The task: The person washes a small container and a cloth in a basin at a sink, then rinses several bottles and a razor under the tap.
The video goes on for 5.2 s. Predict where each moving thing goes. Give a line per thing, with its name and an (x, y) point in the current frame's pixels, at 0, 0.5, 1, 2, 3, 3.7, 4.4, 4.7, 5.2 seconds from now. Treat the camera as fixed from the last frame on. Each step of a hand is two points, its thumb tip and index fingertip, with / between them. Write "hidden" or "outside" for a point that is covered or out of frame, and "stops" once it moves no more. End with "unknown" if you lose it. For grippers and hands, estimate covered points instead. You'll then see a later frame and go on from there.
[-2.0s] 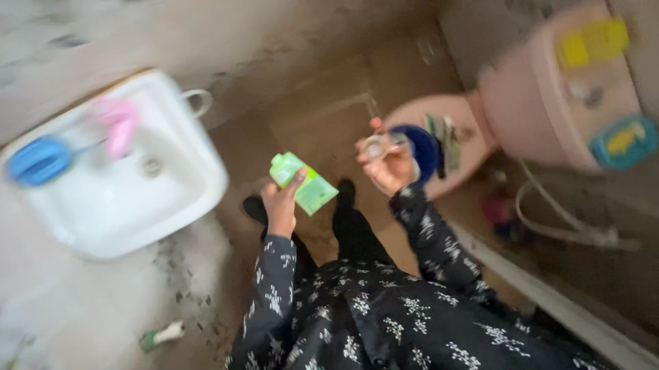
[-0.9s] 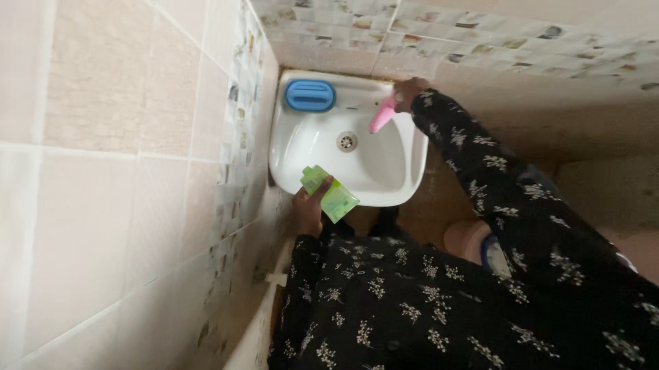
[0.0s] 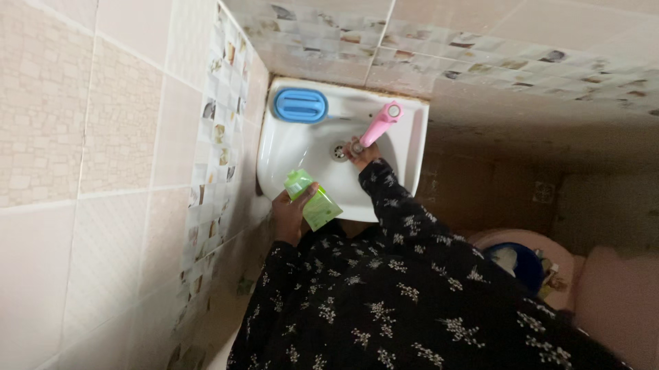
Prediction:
green squeeze tube: (312, 199) (302, 188) (301, 187) (309, 178) (310, 169) (306, 164) (313, 158) stops
clear plastic cap: (356, 148) (355, 147) (355, 147) (366, 154) hidden (331, 129) (322, 158) stops
pink tap knob: (392, 111) (392, 111) (392, 111) (392, 111) (363, 117) (331, 196) stops
left hand: (314, 187)/(312, 186) (304, 176)/(302, 175) (305, 175)/(302, 174) (315, 167)/(312, 168) (325, 169)/(311, 164) (321, 163)/(305, 159) (314, 166)/(309, 145) stops
right hand: (360, 134)/(357, 135) (357, 134)/(356, 136) (360, 137)/(352, 136) (370, 138)/(364, 136) (358, 108)/(371, 109) (324, 138)/(328, 126) (320, 177)/(317, 145) (316, 178)/(321, 151) (332, 133)/(335, 154)

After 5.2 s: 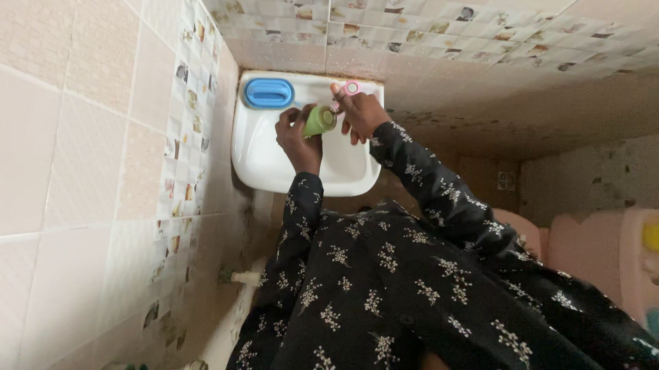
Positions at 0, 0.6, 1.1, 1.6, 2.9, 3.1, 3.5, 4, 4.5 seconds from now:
green squeeze tube: (318, 122) (317, 121) (317, 119) (321, 123) (314, 163) (318, 170) (324, 166) (338, 162) (337, 146)
clear plastic cap: (327, 117) (326, 116) (326, 112) (329, 118) (344, 136) (334, 148) (338, 158) (364, 151) (362, 144)
left hand: (318, 129)/(314, 105) (318, 124)/(313, 104) (321, 121)/(313, 103) (323, 126)/(320, 107) (323, 146)/(309, 141) (322, 153)/(315, 148) (331, 156)/(321, 151) (340, 147)/(319, 147) (332, 142)/(318, 126)
right hand: (335, 88)/(339, 117) (320, 139)/(333, 81) (325, 122)/(324, 101) (325, 126)/(331, 109) (346, 129)/(340, 122) (339, 142)/(336, 133) (378, 128)/(393, 120) (369, 148)/(367, 149) (368, 143)/(368, 145)

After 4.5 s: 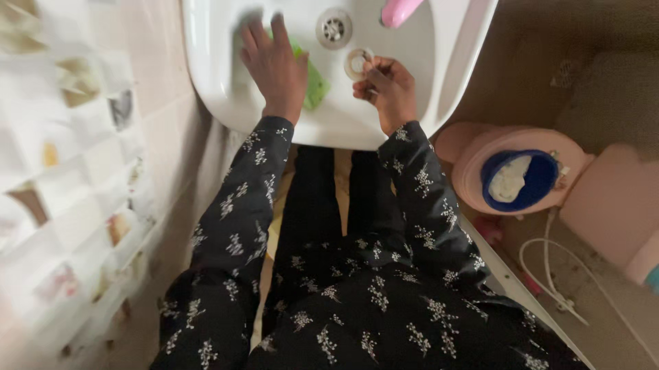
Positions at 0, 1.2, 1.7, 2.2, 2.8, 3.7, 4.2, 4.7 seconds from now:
green squeeze tube: (306, 78) (296, 59) stops
clear plastic cap: (358, 64) (343, 43) (337, 58) (321, 47) (337, 50) (334, 48) (330, 45) (335, 49)
left hand: (306, 51)/(277, 19) (333, 21)/(353, 23) (326, 33)/(337, 26) (311, 24)/(330, 17) (326, 24)/(346, 17) (317, 22)/(342, 20) (314, 19)/(340, 17) (322, 21)/(345, 22)

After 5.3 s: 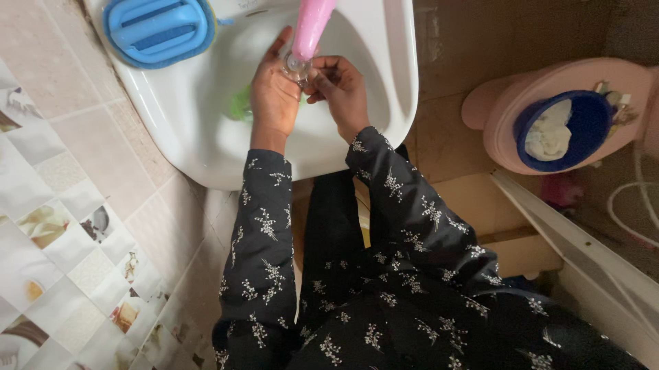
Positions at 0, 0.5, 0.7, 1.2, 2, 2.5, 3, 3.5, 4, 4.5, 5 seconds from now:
clear plastic cap: (297, 68) (295, 76) (297, 70) (297, 65) (299, 75) (296, 76) (294, 76) (288, 69) (305, 70) (281, 65) (289, 66)
left hand: (275, 54)/(290, 28) (280, 50)/(293, 31) (281, 50)/(296, 34) (282, 52)/(294, 33) (285, 56)/(298, 42) (285, 51)/(298, 37) (286, 54)/(297, 46) (271, 54)/(285, 34) (294, 50)/(295, 33) (259, 60)/(271, 44) (266, 56)/(279, 40)
right hand: (314, 70)/(312, 65) (305, 91)/(293, 59) (315, 105)/(296, 74) (320, 99)/(310, 67) (306, 93)/(305, 56) (300, 106)/(302, 59) (306, 96)/(302, 57) (305, 96)/(299, 71) (299, 79)/(312, 44) (303, 108)/(289, 76) (305, 51)/(303, 44)

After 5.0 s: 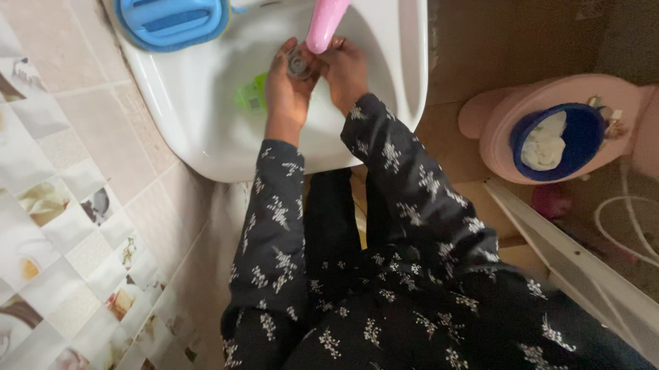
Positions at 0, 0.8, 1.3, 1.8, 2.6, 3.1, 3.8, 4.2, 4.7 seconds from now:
green squeeze tube: (256, 92) (256, 92) (256, 92) (265, 101) (239, 286) (236, 295) outside outside outside
clear plastic cap: (300, 65) (320, 72) (312, 40) (346, 70) hidden hidden (351, 118) (335, 167) (333, 191)
pink tap knob: hidden hidden hidden hidden (333, 59) (334, 61) (426, 258) stops
left hand: (278, 53)/(292, 39) (290, 76)/(287, 68) (270, 47)/(270, 85) (294, 74)/(260, 84) (312, 141)/(261, 130) (297, 159)/(248, 157) (309, 183)/(281, 177) (316, 185)/(290, 193) (333, 193)/(305, 191)
right hand: (317, 51)/(316, 44) (315, 55)/(316, 47) (319, 34)/(315, 12) (346, 65)/(339, 42) (319, 23)/outside (321, 4)/outside (339, 146)/(329, 106) (337, 192)/(324, 150) (331, 218)/(318, 187)

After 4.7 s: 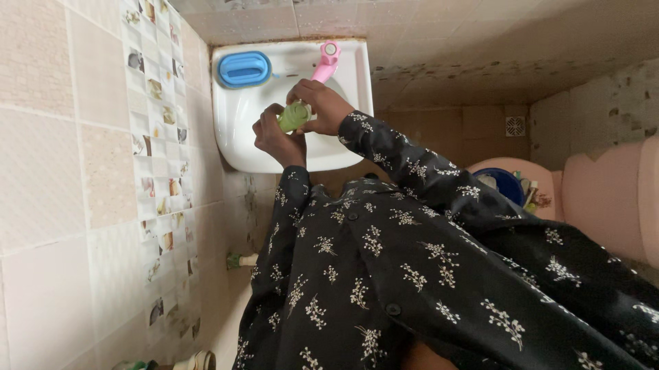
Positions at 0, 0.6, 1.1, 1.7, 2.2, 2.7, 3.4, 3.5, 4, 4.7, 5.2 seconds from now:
green squeeze tube: (291, 119) (288, 117) (292, 118) (289, 116) (292, 112) (302, 127) (303, 124) (306, 126) (309, 134) (358, 121) outside
clear plastic cap: (300, 109) (306, 103) (310, 110) (306, 105) (304, 97) (301, 96) (300, 93) (300, 95) (300, 98) (393, 85) hidden
left hand: (301, 122)/(283, 111) (295, 120)/(281, 106) (296, 121)/(286, 104) (295, 122)/(284, 105) (300, 117)/(285, 101) (317, 106)/(282, 73) (313, 105)/(294, 82) (313, 103)/(296, 83) (305, 98)/(297, 90) (371, 82)/(381, 88) (565, 111)/(578, 106)
right hand: (297, 133)/(291, 103) (300, 109)/(307, 96) (314, 89)/(320, 108) (301, 102)/(303, 91) (317, 94)/(314, 79) (312, 145)/(302, 74) (303, 134)/(299, 79) (298, 121)/(303, 82) (304, 109)/(301, 89) (378, 117)/(378, 71) (594, 141)/(648, 123)

